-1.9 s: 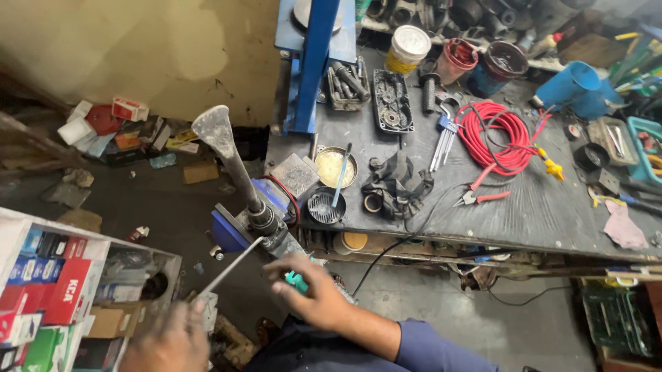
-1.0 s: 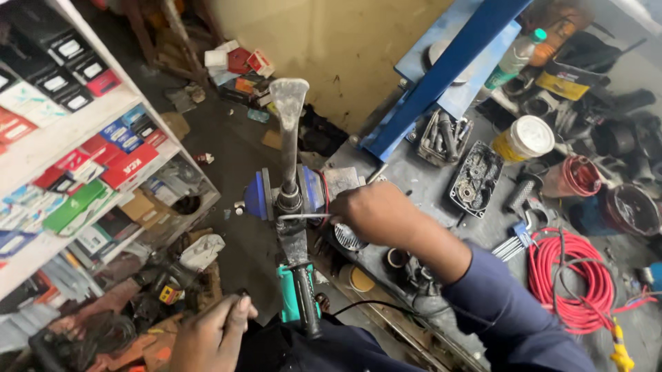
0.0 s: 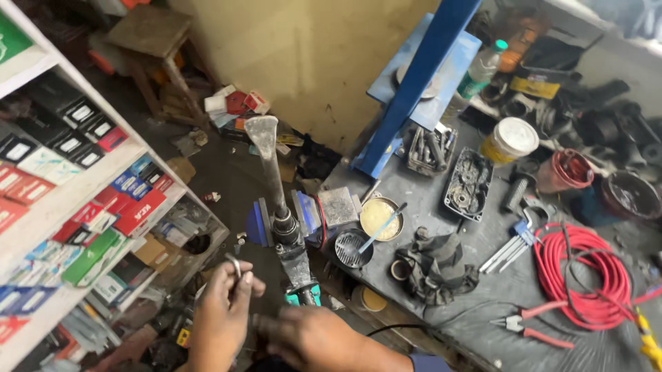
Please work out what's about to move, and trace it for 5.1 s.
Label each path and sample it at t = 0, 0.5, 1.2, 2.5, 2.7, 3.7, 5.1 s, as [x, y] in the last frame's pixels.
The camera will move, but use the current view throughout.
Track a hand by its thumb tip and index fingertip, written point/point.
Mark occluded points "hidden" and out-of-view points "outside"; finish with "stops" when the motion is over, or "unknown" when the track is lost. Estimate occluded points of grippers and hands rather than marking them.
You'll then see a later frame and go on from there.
large silver L-shaped hex key: [236, 266] [233, 222] [279, 247] [266, 293] [290, 275] [258, 251] [213, 225]
left hand: [251, 276]/[251, 268] [266, 245]/[270, 235] [272, 253]/[275, 244] [246, 357]/[236, 352] [250, 352]/[240, 353] [265, 267]/[268, 255] [265, 248]/[270, 239]
right hand: [282, 348]/[262, 323] [271, 351]/[268, 338] [276, 336]/[274, 328] [275, 299]/[257, 311] [304, 294]/[303, 312] [265, 331]/[266, 310] [268, 338]/[275, 327]

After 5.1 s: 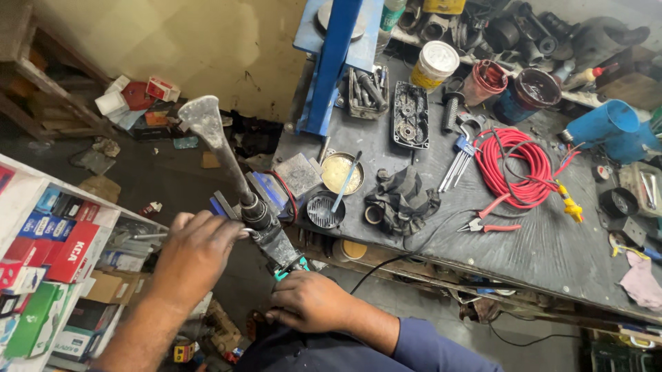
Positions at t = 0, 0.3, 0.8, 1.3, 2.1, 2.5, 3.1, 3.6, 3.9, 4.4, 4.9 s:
large silver L-shaped hex key: [171, 236] [202, 255] [198, 259] [281, 260] [280, 203] [267, 199] [226, 249] [244, 241] [239, 237] [211, 219] [241, 232]
left hand: [236, 239]/[238, 228] [244, 240]/[237, 237] [159, 286]/[148, 281] [352, 316]/[331, 309] outside [222, 304]/[208, 273] [227, 274]/[224, 247] [235, 253]/[237, 226] [237, 243]/[230, 232] [236, 230]/[237, 220] [234, 236]/[236, 228]
right hand: [272, 320]/[274, 307] [272, 320]/[274, 306] [267, 315]/[263, 304] [289, 271]/[274, 282] [294, 186]/[302, 196] [300, 191]/[293, 201] [274, 301]/[265, 292] [271, 289]/[268, 283] stops

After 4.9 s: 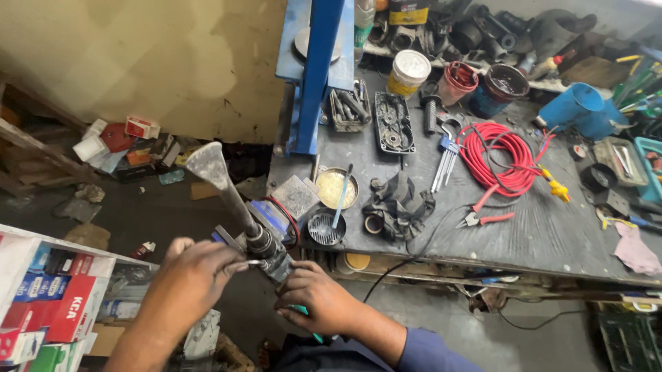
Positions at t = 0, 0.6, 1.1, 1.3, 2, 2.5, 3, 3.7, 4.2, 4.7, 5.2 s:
large silver L-shaped hex key: [246, 263] [248, 268] [229, 275] [216, 297] [313, 247] [303, 231] [296, 225] [237, 264] [234, 263] [204, 243] [212, 239]
left hand: [241, 269]/[241, 260] [248, 272]/[239, 271] [210, 299]/[208, 287] [190, 341]/[185, 331] [260, 362]/[254, 363] [296, 305]/[294, 287] [284, 252]/[298, 244] [230, 285]/[230, 271] [222, 274]/[230, 260] [216, 259]/[235, 247] [225, 262]/[239, 247]
right hand: [282, 318]/[280, 311] [282, 320]/[282, 313] [283, 319]/[281, 312] [283, 322]/[282, 315] [355, 207]/[321, 250] [338, 208]/[324, 230] [334, 203]/[330, 217] [293, 335]/[287, 326] stops

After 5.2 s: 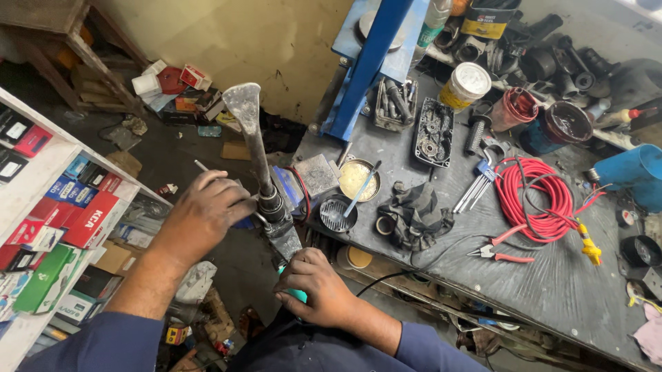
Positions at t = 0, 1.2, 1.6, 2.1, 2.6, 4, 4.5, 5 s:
large silver L-shaped hex key: [230, 191] [248, 264] [310, 233] [300, 196] [298, 197] hidden [242, 199] [250, 206]
left hand: [236, 216]/[252, 206] [244, 304]/[236, 288] [354, 259]/[343, 241] [262, 267]/[269, 261] [276, 258]/[280, 249] [255, 212]/[260, 193] [222, 195]/[265, 214] [272, 208]/[268, 232]
right hand: [279, 300]/[279, 292] [283, 310]/[278, 280] [322, 258]/[317, 237] [312, 183]/[299, 185] [323, 179]/[312, 188] [281, 287]/[279, 281] stops

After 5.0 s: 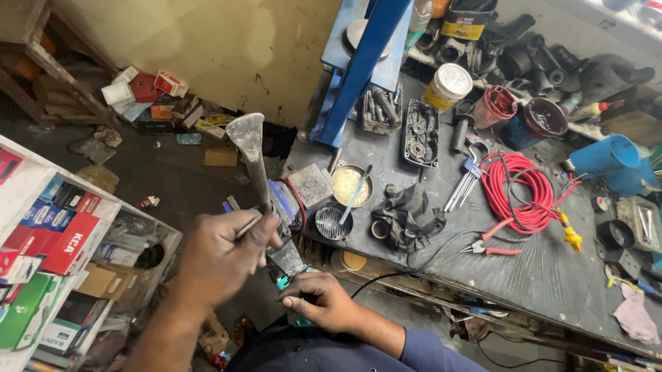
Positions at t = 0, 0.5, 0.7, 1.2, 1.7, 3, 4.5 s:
large silver L-shaped hex key: [248, 226] [250, 232] [250, 234] [252, 241] hidden [241, 228] [222, 253]
left hand: [272, 227]/[268, 250] [276, 240]/[283, 223] [258, 228]/[254, 184] [245, 238]/[242, 207] [277, 245]/[279, 218] [263, 250]/[266, 228] [260, 248]/[263, 232]
right hand: [286, 303]/[281, 300] [285, 304]/[281, 301] [285, 305]/[281, 302] [285, 303]/[279, 300] [285, 303]/[280, 300] [265, 253]/[276, 251] [266, 252]/[277, 247]

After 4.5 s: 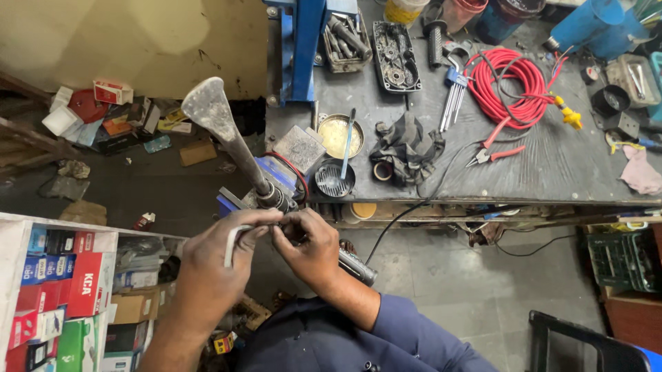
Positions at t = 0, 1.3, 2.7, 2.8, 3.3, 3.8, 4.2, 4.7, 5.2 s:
large silver L-shaped hex key: [231, 246] [289, 249] [290, 280] [289, 278] [264, 229] [262, 220] [265, 223] [268, 227] [264, 222]
small dark bolt: [281, 220] [317, 248] hidden hidden hidden hidden hidden hidden hidden
left hand: [267, 227]/[264, 211] [314, 262]/[304, 248] [309, 288]/[303, 279] [308, 288]/[302, 277] [269, 248]/[257, 239] [262, 238]/[253, 231] [262, 240]/[253, 234] [266, 246]/[257, 236] [265, 239]/[255, 236]
right hand: [275, 228]/[285, 221] [322, 252]/[317, 252] [341, 189]/[338, 184] [341, 175]/[337, 170] [343, 228]/[342, 221] [340, 240]/[335, 233] [332, 243]/[327, 237] [330, 245]/[325, 238] [329, 248]/[326, 242]

